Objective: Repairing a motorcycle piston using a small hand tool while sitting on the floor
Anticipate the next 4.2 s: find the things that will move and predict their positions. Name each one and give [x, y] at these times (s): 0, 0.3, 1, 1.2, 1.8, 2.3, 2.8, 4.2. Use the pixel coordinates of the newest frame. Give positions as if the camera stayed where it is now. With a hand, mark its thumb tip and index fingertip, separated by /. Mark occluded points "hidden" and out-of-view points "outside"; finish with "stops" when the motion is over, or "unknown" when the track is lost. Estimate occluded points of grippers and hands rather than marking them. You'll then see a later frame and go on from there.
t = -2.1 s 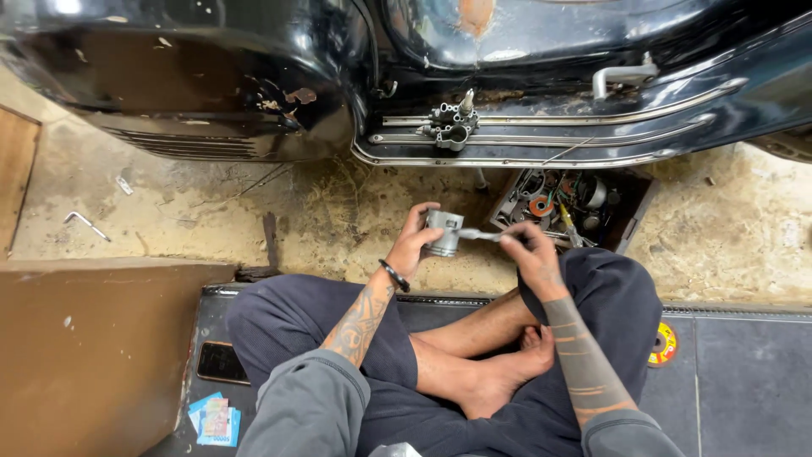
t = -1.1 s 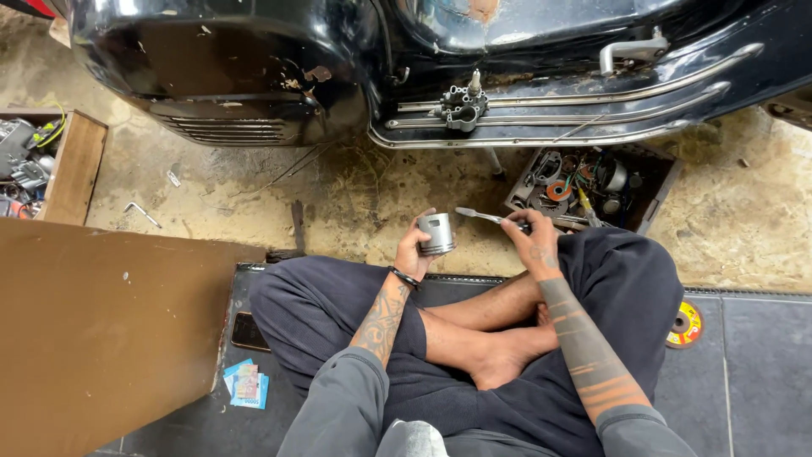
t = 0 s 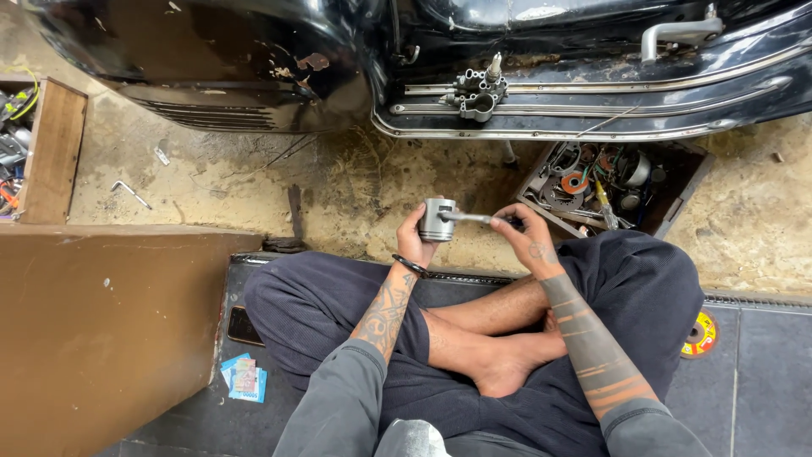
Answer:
silver metal piston: [438, 220] [429, 218] [433, 220] [438, 223] [419, 219] [424, 230] [425, 230] [441, 221]
toothbrush with clear and blue handle: [490, 220] [495, 217] [485, 249] [489, 257] [473, 264] [467, 266] [467, 262] [461, 249]
left hand: [425, 204]/[436, 196] [420, 206]/[426, 193] [433, 214]/[427, 192] [434, 213]/[433, 193] [395, 198]/[419, 193] [402, 200]/[423, 205] [405, 204]/[425, 209] [421, 195]/[439, 200]
right hand: [490, 221]/[494, 215] [493, 221]/[499, 217] [489, 244]/[493, 263] [490, 255]/[490, 261] [476, 259]/[476, 270] [474, 264]/[474, 273] [465, 271]/[465, 259] [453, 247]/[453, 248]

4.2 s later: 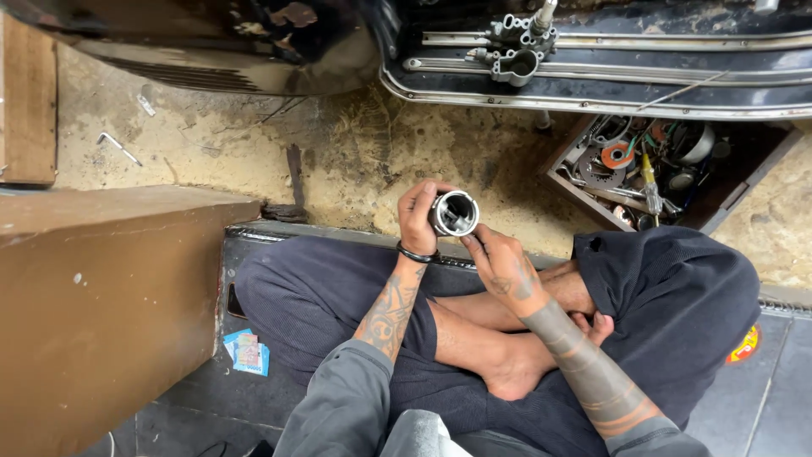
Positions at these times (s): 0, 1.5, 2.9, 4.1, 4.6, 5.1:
silver metal piston: [454, 213] [491, 251] [467, 215] [466, 212] [446, 212] [458, 226]
toothbrush with clear and blue handle: [476, 241] [490, 259] [554, 245] [611, 257] [511, 244] [510, 244]
left hand: [432, 181]/[454, 187] [498, 229]/[502, 238] [451, 199]/[478, 201] [450, 194]/[476, 189] [417, 197]/[443, 186] [456, 194]/[454, 202]
right hand: [467, 240]/[467, 238] [496, 223]/[491, 227] [571, 235]/[564, 234] [639, 254]/[620, 250] [509, 265]/[519, 244] [515, 253]/[513, 240]

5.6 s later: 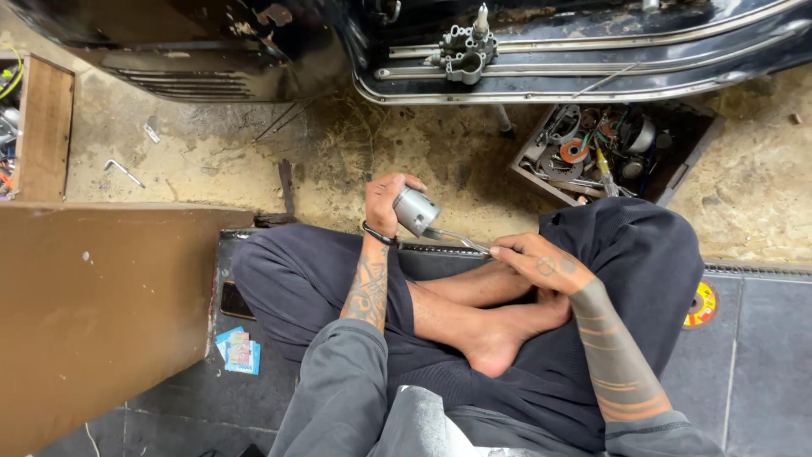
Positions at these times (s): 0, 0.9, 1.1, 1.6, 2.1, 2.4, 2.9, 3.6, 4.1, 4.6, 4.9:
silver metal piston: [415, 211] [390, 215] [410, 225] [382, 227] [393, 239] [412, 243] [433, 218] [444, 172] [423, 107] [409, 92] [403, 96]
toothbrush with clear and blue handle: [480, 248] [524, 303] [501, 313] [459, 324] [445, 309] [453, 287] [487, 244] [524, 155] [479, 72] [457, 71] [447, 70]
left hand: [397, 174]/[418, 185] [355, 177]/[395, 187] [376, 180]/[420, 200] [347, 189]/[385, 203] [363, 192]/[401, 214] [403, 192]/[434, 219] [427, 169]/[439, 201] [426, 149]/[444, 151] [407, 94]/[420, 91] [389, 100]/[392, 83] [384, 103]/[389, 83]
right hand: [492, 244]/[492, 260] [534, 321]/[513, 324] [518, 328]/[502, 319] [478, 335]/[463, 329] [457, 322]/[449, 312] [463, 295]/[467, 280] [499, 261]/[495, 244] [542, 150]/[562, 135] [504, 84]/[493, 76] [494, 89]/[467, 67] [474, 92]/[461, 71]

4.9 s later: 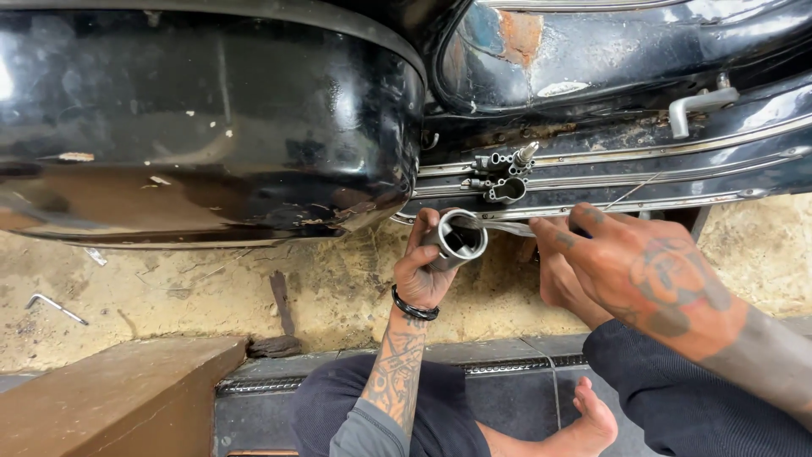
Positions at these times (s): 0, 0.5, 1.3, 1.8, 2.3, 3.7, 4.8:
silver metal piston: [457, 240] [449, 245] [475, 258] [481, 251] [470, 235] [479, 243] [464, 256]
toothbrush with clear and blue handle: [527, 230] [519, 232] [524, 239] [552, 224] [551, 231] [557, 214] [513, 274]
left hand: [438, 251]/[436, 225] [426, 236]/[449, 216] [455, 239]/[471, 232] [465, 240]/[476, 228] [444, 239]/[451, 213] [461, 226]/[469, 220] [438, 241]/[461, 233]
right hand: [566, 257]/[545, 232] [555, 256]/[534, 224] [573, 236]/[535, 224] [586, 229]/[563, 215] [576, 267]/[565, 234] [592, 216]/[557, 205] [565, 292]/[522, 264]

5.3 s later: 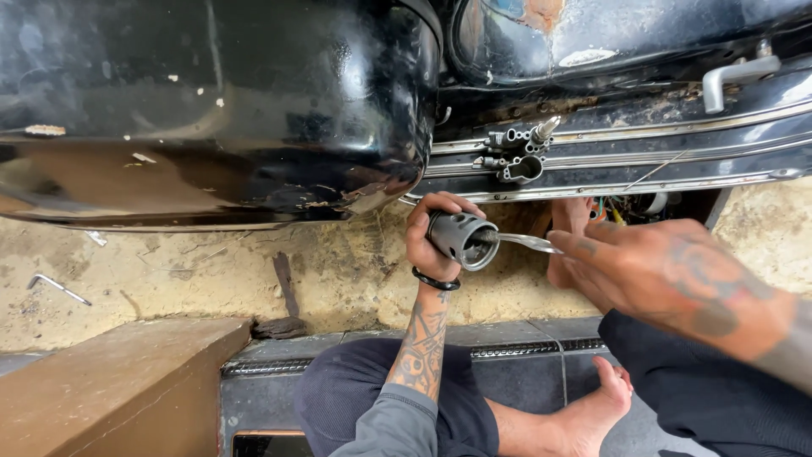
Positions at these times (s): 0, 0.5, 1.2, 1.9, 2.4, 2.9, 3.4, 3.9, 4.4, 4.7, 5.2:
silver metal piston: [463, 240] [460, 242] [471, 246] [455, 240] [463, 244] [455, 239] [462, 245] [454, 241] [451, 228] [487, 222] [488, 220]
toothbrush with clear and blue handle: [548, 246] [536, 254] [526, 261] [548, 247] [544, 259] [545, 248] [524, 262] [514, 263] [506, 252] [531, 225] [552, 204]
left hand: [428, 217]/[458, 216] [428, 218]/[460, 217] [435, 221]/[468, 221] [417, 219]/[451, 216] [425, 220]/[460, 221] [416, 215]/[452, 216] [420, 213]/[458, 219] [408, 210]/[449, 216] [413, 199]/[448, 201] [468, 203]/[481, 196] [477, 203]/[484, 197]
right hand: [597, 252]/[561, 225] [565, 276]/[556, 259] [587, 267]/[539, 244] [593, 277]/[556, 233] [592, 265]/[551, 240] [574, 282]/[556, 238] [568, 283]/[530, 251] [550, 289]/[518, 248] [557, 277]/[508, 244] [565, 242]/[522, 218] [590, 209]/[552, 190]

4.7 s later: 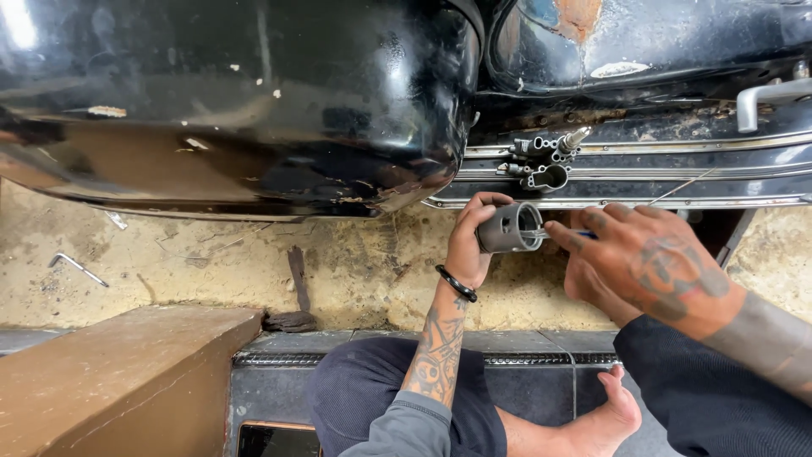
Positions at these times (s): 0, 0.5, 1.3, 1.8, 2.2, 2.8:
silver metal piston: [510, 228] [511, 226] [505, 237] [512, 249] [491, 243] [499, 242]
toothbrush with clear and blue handle: [556, 234] [578, 214] [564, 243] [579, 263] [544, 263] [583, 268]
left hand: [491, 208]/[505, 202] [502, 209]/[509, 203] [492, 210]/[496, 213] [484, 224]/[504, 225] [455, 217]/[483, 217] [463, 210]/[490, 215]
right hand: [589, 253]/[547, 227] [617, 221]/[579, 200] [575, 273]/[553, 233] [586, 276]/[569, 256] [595, 257]/[552, 226] [597, 284]/[575, 257]

